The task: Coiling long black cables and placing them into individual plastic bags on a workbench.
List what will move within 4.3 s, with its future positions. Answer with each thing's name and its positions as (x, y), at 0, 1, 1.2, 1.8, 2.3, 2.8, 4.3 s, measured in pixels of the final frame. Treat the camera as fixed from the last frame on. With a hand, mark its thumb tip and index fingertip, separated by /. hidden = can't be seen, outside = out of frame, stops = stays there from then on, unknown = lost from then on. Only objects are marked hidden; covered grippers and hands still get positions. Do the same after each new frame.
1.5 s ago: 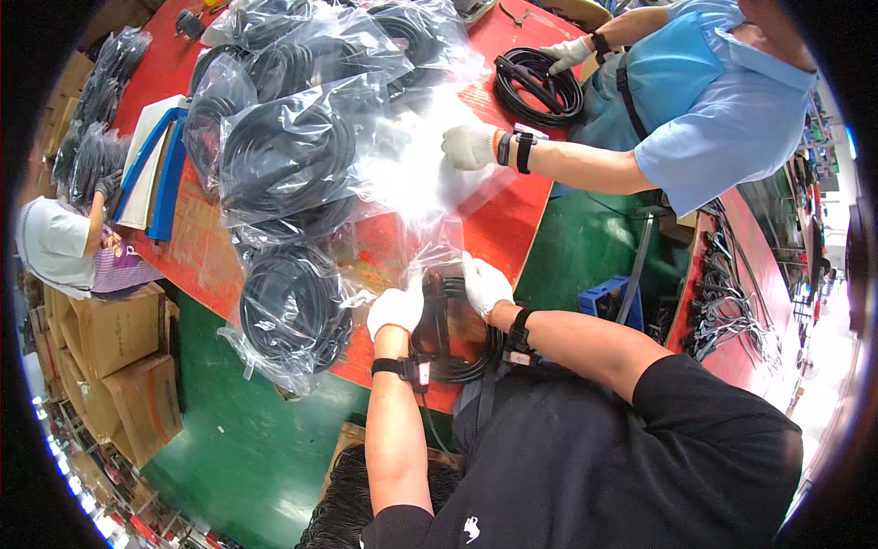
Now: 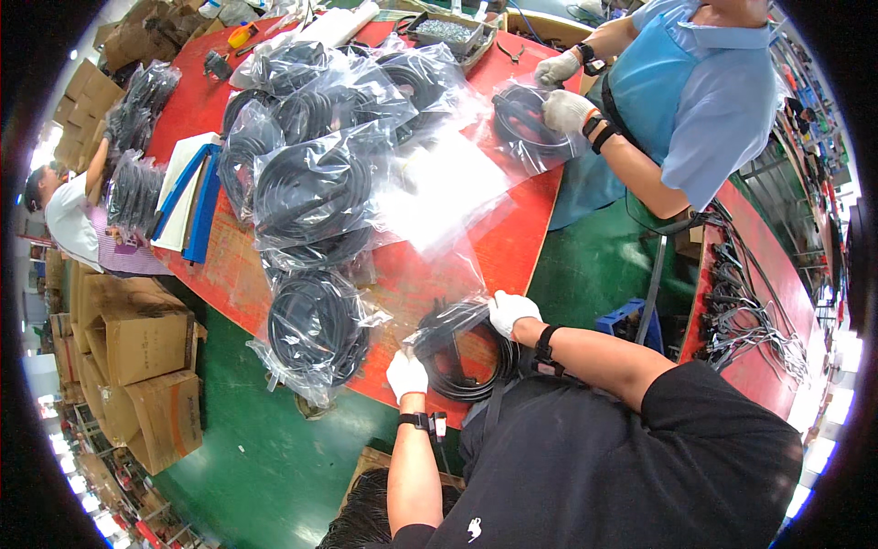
coiled black cable: (466, 351) (466, 351) (466, 351) (457, 366) (453, 355) (468, 386) (292, 306)
clear plastic bag: (442, 288) (440, 303) (442, 311) (449, 330) (438, 335) (447, 362) (292, 320)
left hand: (409, 345)/(407, 354) (408, 362)/(407, 369) (409, 367)/(405, 373) (408, 392)/(405, 397) (393, 385)/(400, 402) (382, 411)/(391, 430) (337, 348)/(320, 342)
right hand: (492, 301)/(500, 308) (499, 326)/(505, 331) (510, 339)/(513, 338) (516, 373)/(522, 371) (495, 312)/(501, 314) (499, 306)/(510, 319) (389, 385)/(340, 345)

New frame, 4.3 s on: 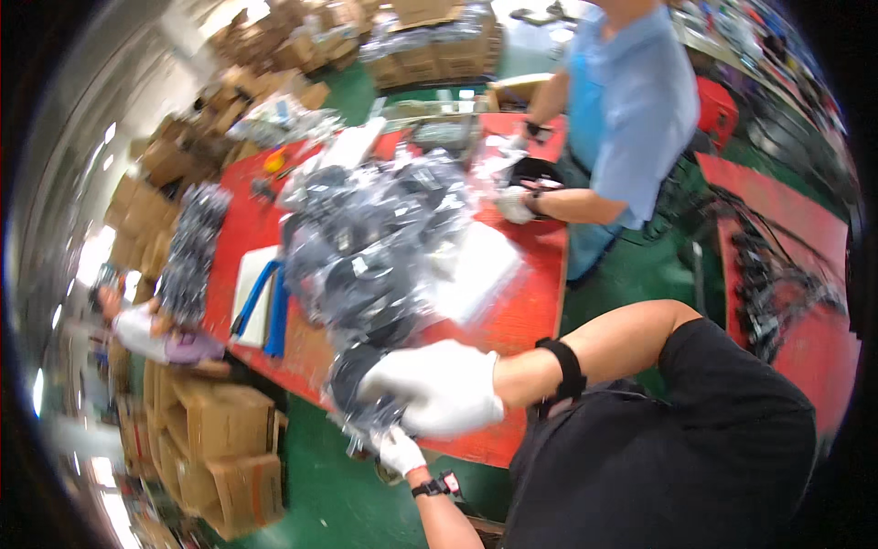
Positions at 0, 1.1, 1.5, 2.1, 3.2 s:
long black cable with clamp: hidden (781, 339) (781, 339) (772, 331) (799, 328)
left hand: (402, 412)/(388, 409) (548, 342)/(539, 337) (646, 343)/(638, 339) (681, 343)/(672, 334) (782, 327)/(773, 336)

